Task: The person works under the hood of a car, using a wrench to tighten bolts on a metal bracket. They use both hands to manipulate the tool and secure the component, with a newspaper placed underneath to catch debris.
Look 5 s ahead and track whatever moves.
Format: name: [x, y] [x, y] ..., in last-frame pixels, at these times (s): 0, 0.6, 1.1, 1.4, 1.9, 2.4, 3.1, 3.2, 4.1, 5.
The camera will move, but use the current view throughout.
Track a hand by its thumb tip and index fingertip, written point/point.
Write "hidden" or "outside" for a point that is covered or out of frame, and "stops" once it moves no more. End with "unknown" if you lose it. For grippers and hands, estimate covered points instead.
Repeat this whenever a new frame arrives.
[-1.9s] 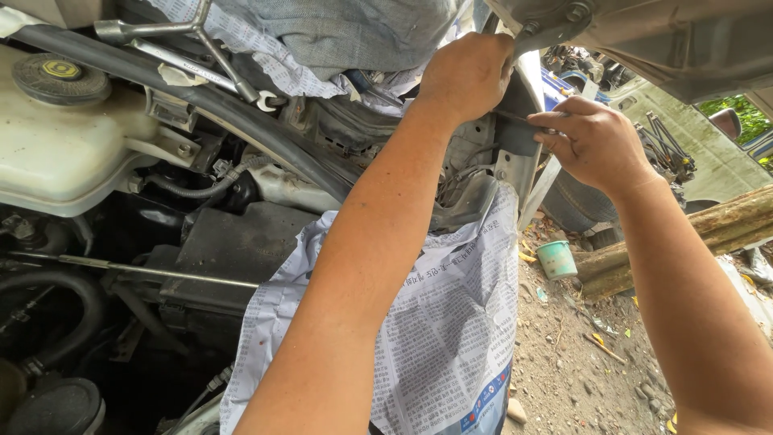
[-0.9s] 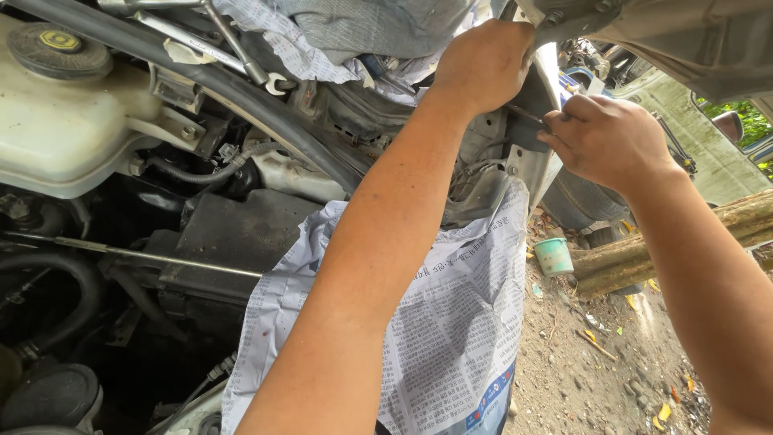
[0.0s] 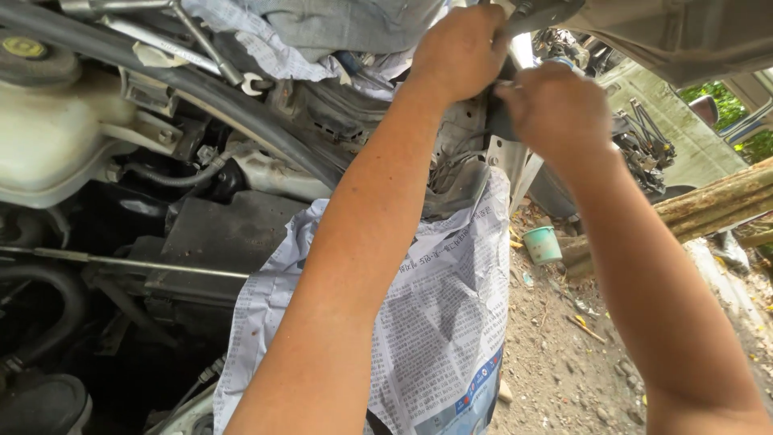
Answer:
thin metal wrench: [512, 87] [527, 79] [527, 99] [525, 105] [509, 117] [491, 93] [512, 98] [512, 98] [484, 115] [469, 99]
left hand: [505, 31]/[496, 32] [510, 98]/[507, 87] [515, 54]/[505, 44] [512, 45]/[501, 34] [511, 36]/[502, 25] [502, 12]/[488, 16] [501, 35]/[488, 29] [501, 35]/[490, 28] [503, 39]/[493, 31] [496, 30]/[486, 28]
right hand: [502, 95]/[525, 99] [533, 85]/[541, 78] [527, 105]/[537, 105] [529, 111]/[535, 110] [513, 128]/[518, 120] [481, 87]/[504, 100] [531, 111]/[520, 104] [530, 114]/[518, 105] [473, 132]/[477, 114] [462, 99]/[483, 101]

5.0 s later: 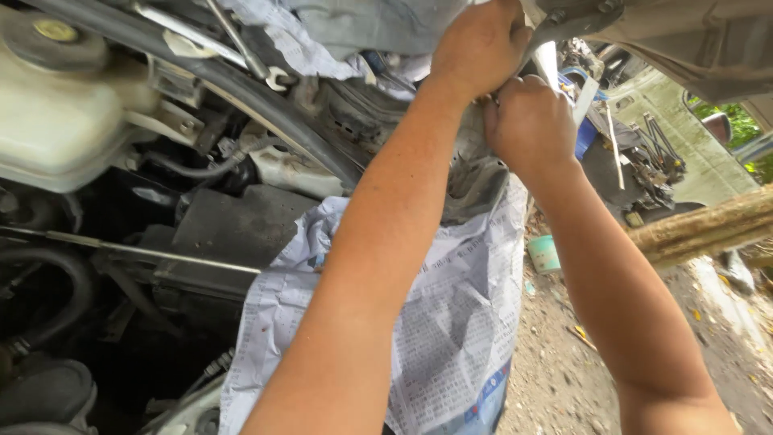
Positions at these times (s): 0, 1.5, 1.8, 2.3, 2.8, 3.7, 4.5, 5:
thin metal wrench: [495, 99] [546, 110] [546, 110] [539, 122] [509, 105] [551, 104] [517, 107] [550, 96]
right hand: [488, 98]/[509, 101] [557, 125]/[565, 116] [559, 124]/[567, 115] [542, 136]/[546, 124] [503, 104]/[523, 111] [567, 121]/[570, 113] [507, 115]/[518, 109] [554, 101]/[560, 96]

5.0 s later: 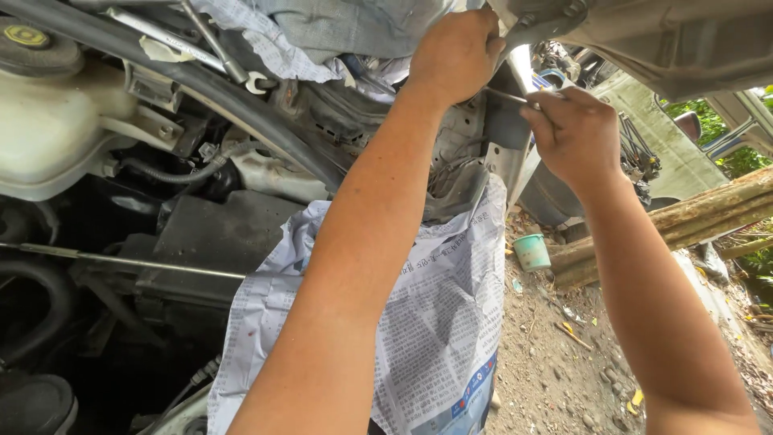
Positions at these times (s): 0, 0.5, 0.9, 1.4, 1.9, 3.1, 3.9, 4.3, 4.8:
thin metal wrench: [522, 100] [524, 108] [524, 110] [513, 117] [460, 103] [510, 112] [519, 108] stops
right hand: [525, 105]/[531, 100] [535, 121]/[536, 111] [533, 125]/[536, 113] [513, 130]/[517, 116] [449, 113]/[473, 115] [519, 129]/[519, 115] [526, 116]/[532, 109] [532, 126]/[538, 116] [535, 127]/[533, 120]

